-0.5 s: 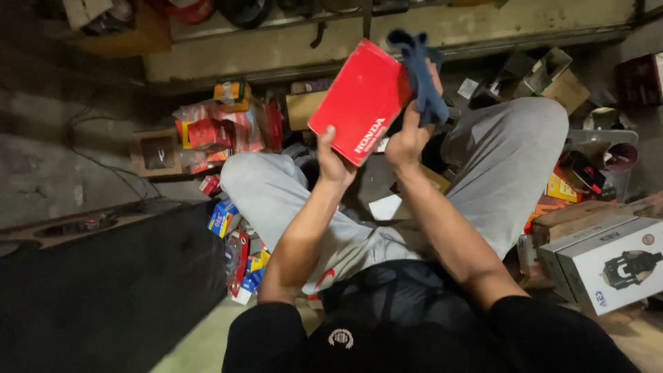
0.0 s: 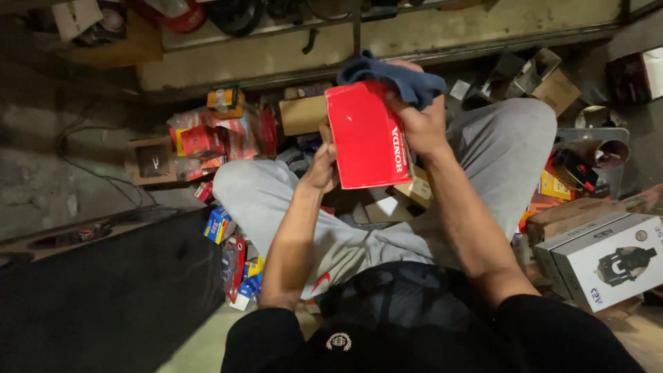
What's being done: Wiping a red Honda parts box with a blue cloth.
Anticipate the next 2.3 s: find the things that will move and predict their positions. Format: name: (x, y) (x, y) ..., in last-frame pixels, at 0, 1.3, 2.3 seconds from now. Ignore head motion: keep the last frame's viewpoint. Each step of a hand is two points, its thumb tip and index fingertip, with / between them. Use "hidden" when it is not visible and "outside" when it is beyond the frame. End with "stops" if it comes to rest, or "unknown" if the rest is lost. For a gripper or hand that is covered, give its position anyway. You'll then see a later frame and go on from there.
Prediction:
red Honda parts box: (369, 135) (318, 105) (281, 99)
blue cloth: (394, 78) (388, 112) (396, 116)
left hand: (330, 142)/(346, 117) (300, 139)/(310, 105) (260, 134)/(264, 102)
right hand: (389, 97)/(392, 69) (393, 115)/(367, 109) (408, 103)/(396, 102)

